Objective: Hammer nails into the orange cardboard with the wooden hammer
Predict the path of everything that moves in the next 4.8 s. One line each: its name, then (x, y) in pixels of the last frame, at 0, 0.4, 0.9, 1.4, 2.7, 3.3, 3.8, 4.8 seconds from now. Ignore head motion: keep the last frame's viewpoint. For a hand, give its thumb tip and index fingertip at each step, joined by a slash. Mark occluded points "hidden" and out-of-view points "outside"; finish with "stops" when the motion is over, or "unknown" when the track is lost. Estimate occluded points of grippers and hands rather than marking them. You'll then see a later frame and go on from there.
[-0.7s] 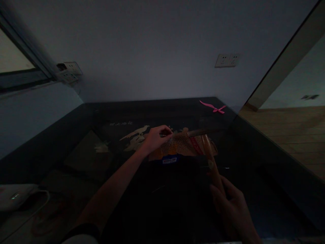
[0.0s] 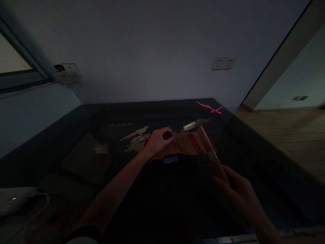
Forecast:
wooden-handled hammer: (213, 157) (199, 147) (200, 146) (202, 144) (199, 150) (201, 147) (198, 150) (217, 168)
left hand: (172, 138)/(173, 137) (172, 138)/(173, 136) (171, 139)/(172, 137) (171, 139)/(172, 138) (171, 139)/(173, 137) (171, 138)/(172, 138) (171, 139)/(173, 136) (163, 171)/(166, 170)
right hand: (213, 177)/(210, 167) (212, 168)/(206, 163) (212, 168)/(208, 165) (213, 168)/(209, 164) (212, 169)/(207, 165) (214, 170)/(207, 162) (211, 171)/(204, 163) (214, 194)/(211, 182)

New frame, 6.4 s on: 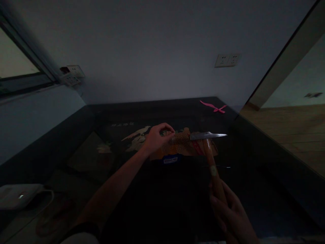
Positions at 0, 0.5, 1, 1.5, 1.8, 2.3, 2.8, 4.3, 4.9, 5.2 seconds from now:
wooden-handled hammer: (213, 170) (211, 169) (211, 161) (205, 144) (206, 144) (199, 147) (199, 147) (197, 150) (200, 147) (201, 148)
right hand: (209, 194)/(210, 182) (208, 191)/(209, 181) (208, 181)/(207, 173) (216, 169)/(211, 163) (218, 168)/(211, 160) (216, 170)/(210, 162) (215, 171)/(207, 163) (214, 173)/(207, 167) (213, 171)/(207, 165) (212, 172)/(206, 164)

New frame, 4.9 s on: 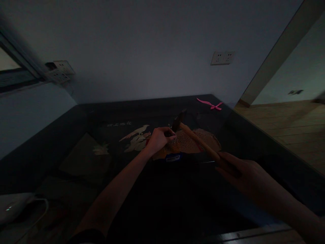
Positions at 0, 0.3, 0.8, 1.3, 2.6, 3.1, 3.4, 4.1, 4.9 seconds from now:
wooden-handled hammer: (203, 144) (205, 145) (207, 149) (219, 148) (272, 206) (296, 206) (266, 187) (216, 154) (212, 150)
orange cardboard: (183, 144) (183, 144) (183, 144) (183, 144) (185, 142) (202, 132) (209, 127) (211, 123) (206, 124)
left hand: (175, 137)/(175, 136) (175, 137)/(175, 136) (174, 137)/(175, 136) (171, 134)/(171, 123) (166, 156)/(162, 136) (184, 143)/(180, 126) (192, 136)/(187, 121) (196, 132)/(187, 113) (173, 180)/(179, 175)
right hand: (218, 167)/(211, 161) (217, 167)/(210, 160) (219, 170)/(210, 163) (227, 175)/(219, 163) (259, 217)/(246, 187) (290, 209)/(272, 195) (251, 184)/(244, 176) (211, 155)/(209, 153) (207, 151)/(205, 149)

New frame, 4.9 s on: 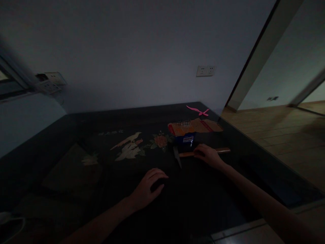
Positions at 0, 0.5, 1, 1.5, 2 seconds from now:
wooden-handled hammer: (199, 153) (193, 152) stops
left hand: (162, 185)/(168, 179) (162, 185)/(168, 181) (162, 185)/(168, 182) (162, 185)/(168, 184) (174, 219)/(161, 217)
right hand: (195, 155)/(194, 153) (189, 155)/(188, 153) (190, 154)/(187, 151) (191, 152)/(189, 152) (172, 208)/(182, 208)

